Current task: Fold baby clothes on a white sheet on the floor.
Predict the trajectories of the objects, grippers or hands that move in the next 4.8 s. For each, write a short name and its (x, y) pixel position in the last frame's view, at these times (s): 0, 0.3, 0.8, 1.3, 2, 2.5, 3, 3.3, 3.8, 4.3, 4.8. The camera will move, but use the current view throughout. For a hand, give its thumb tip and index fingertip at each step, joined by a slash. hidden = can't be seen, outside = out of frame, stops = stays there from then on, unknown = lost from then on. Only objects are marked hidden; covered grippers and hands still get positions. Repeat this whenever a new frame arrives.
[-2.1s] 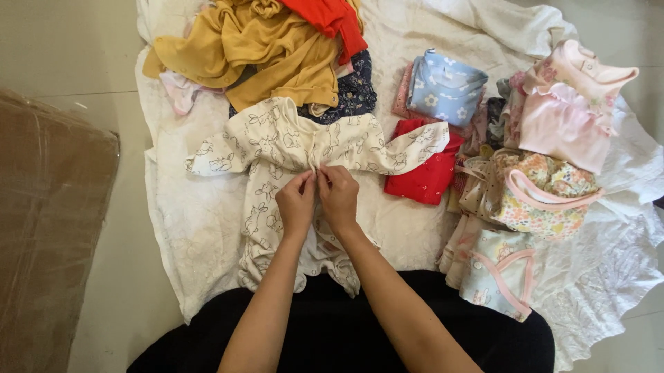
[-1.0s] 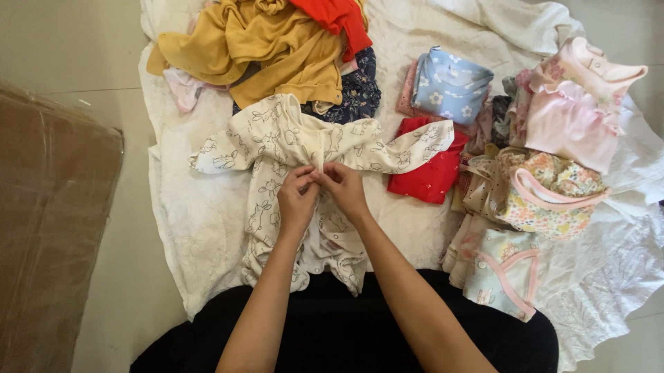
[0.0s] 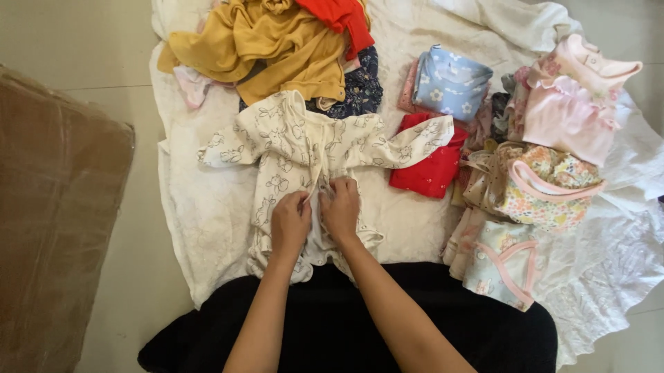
left hand: (307, 200)/(305, 196) (307, 197)/(306, 187) (315, 197)/(316, 186) (315, 199)/(316, 188) (317, 204)/(318, 191) (315, 203)/(317, 190) (312, 201)/(313, 192) (313, 206)/(312, 196) (294, 232)/(291, 215) (296, 242)/(298, 233) (306, 229)/(301, 221)
right hand: (322, 194)/(331, 183) (326, 187)/(329, 182) (323, 185)/(323, 186) (323, 185)/(323, 188) (319, 183)/(325, 190) (321, 183)/(327, 188) (319, 185)/(323, 188) (324, 184)/(334, 188) (330, 237)/(339, 217) (330, 263)/(333, 257) (323, 233)/(328, 218)

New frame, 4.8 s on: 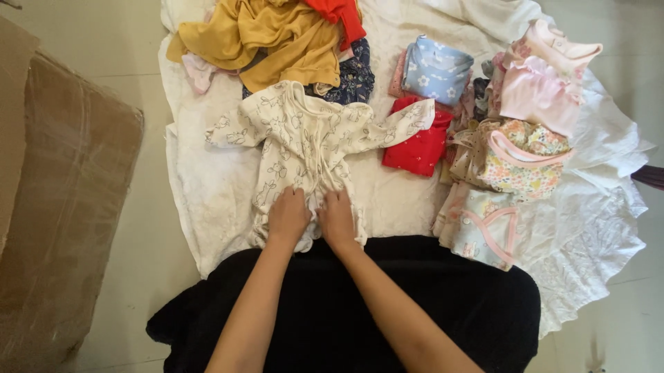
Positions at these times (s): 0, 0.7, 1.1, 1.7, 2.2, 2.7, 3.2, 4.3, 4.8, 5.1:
left hand: (305, 207)/(300, 200) (314, 205)/(315, 195) (322, 209)/(324, 198) (319, 216)/(321, 203) (298, 203)/(298, 196) (288, 222)/(289, 214) (317, 225)/(314, 219) (319, 221)/(318, 214) (325, 228)/(323, 216) (315, 222)/(318, 209)
right hand: (320, 210)/(325, 197) (327, 201)/(330, 197) (330, 199)/(341, 197) (323, 200)/(325, 194) (328, 180)/(331, 175) (329, 226)/(332, 219) (324, 219)/(327, 217) (326, 212)/(326, 211) (325, 203)/(328, 216) (330, 194)/(331, 206)

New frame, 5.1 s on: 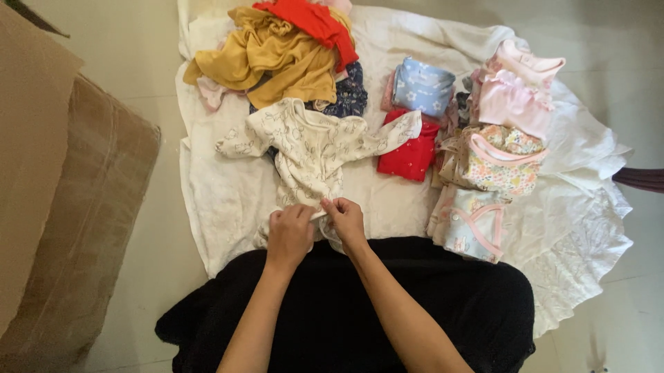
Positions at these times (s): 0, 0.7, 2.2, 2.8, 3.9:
left hand: (310, 223)/(312, 212) (288, 207)/(285, 203) (312, 225)/(310, 221) (321, 233)/(320, 223) (288, 151)/(285, 148)
right hand: (323, 200)/(325, 212) (350, 220)/(345, 208) (332, 228)/(328, 216) (330, 228)/(339, 219) (336, 149)/(337, 148)

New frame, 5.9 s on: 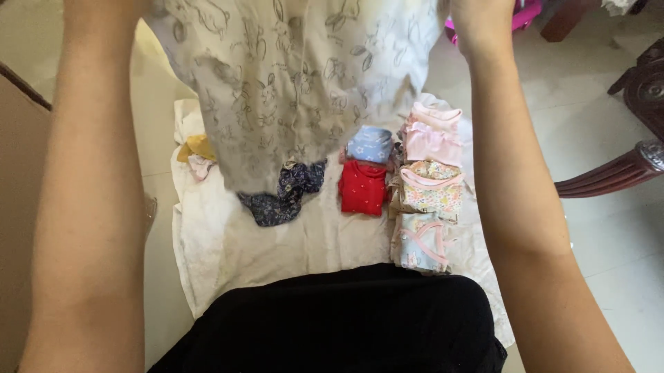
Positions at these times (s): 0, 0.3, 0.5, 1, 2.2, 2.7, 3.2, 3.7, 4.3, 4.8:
white bunny-print baby romper: (296, 73) (318, 89) (321, 102) (326, 104) (376, 89) (339, 130) (290, 208) (275, 207) (274, 206) (278, 199)
right hand: outside/(443, 5) (412, 3)/(419, 17) (400, 33)/(405, 30) (411, 50)/(417, 38) outside (370, 111)/(352, 85) (225, 271)/(223, 270) (337, 213)/(330, 207) (373, 208)/(367, 200) (388, 196)/(387, 193)

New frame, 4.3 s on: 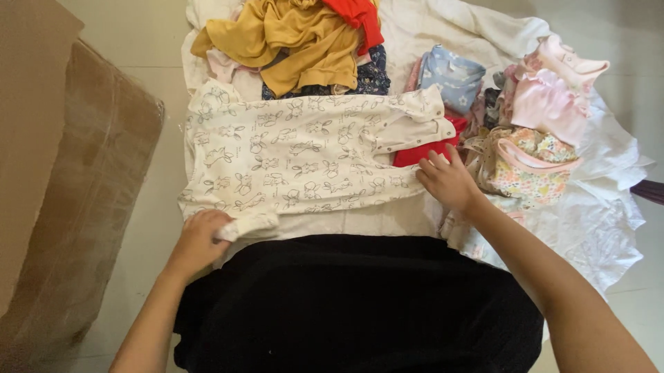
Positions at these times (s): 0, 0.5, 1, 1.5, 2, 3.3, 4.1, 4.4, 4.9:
white bunny-print baby romper: (306, 155) (310, 144) (320, 138) (315, 148) (327, 152) (299, 157) (295, 161) (295, 161) (313, 152)
left hand: (226, 244)/(233, 223) (193, 161)/(195, 150) (211, 158)/(192, 143) (194, 199)/(190, 182) (214, 188)/(202, 195) (208, 189)/(198, 187) (209, 187)/(200, 184) (202, 180)/(198, 191) (201, 191)/(198, 188)
right hand: (428, 183)/(422, 172) (444, 165)/(443, 160) (440, 148)/(442, 138) (444, 153)/(459, 139) (254, 133)/(257, 132) (233, 118)/(243, 123) (231, 120)/(235, 110) (226, 110)/(219, 103) (300, 185)/(286, 178)

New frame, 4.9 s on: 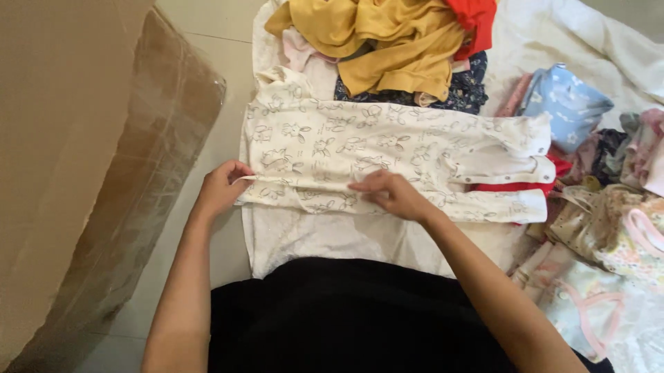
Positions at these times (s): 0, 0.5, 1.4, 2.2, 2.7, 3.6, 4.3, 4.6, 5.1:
white bunny-print baby romper: (386, 161) (392, 161) (376, 156) (383, 158) (381, 157) (374, 154) (379, 179) (374, 178) (399, 180)
left hand: (252, 180)/(249, 175) (318, 200)/(315, 170) (335, 102)/(329, 88) (443, 171)/(446, 166) (407, 125)/(399, 105) (277, 92)/(256, 90) (245, 173)/(240, 168) (269, 154)/(253, 162) (286, 184)/(290, 164)
right hand: (365, 199)/(351, 187) (340, 201)/(341, 168) (518, 167)/(528, 117) (558, 145)/(554, 138) (490, 140)/(495, 118) (500, 136)/(506, 118) (519, 189)/(509, 179) (470, 181)/(456, 163) (311, 144)/(305, 133)

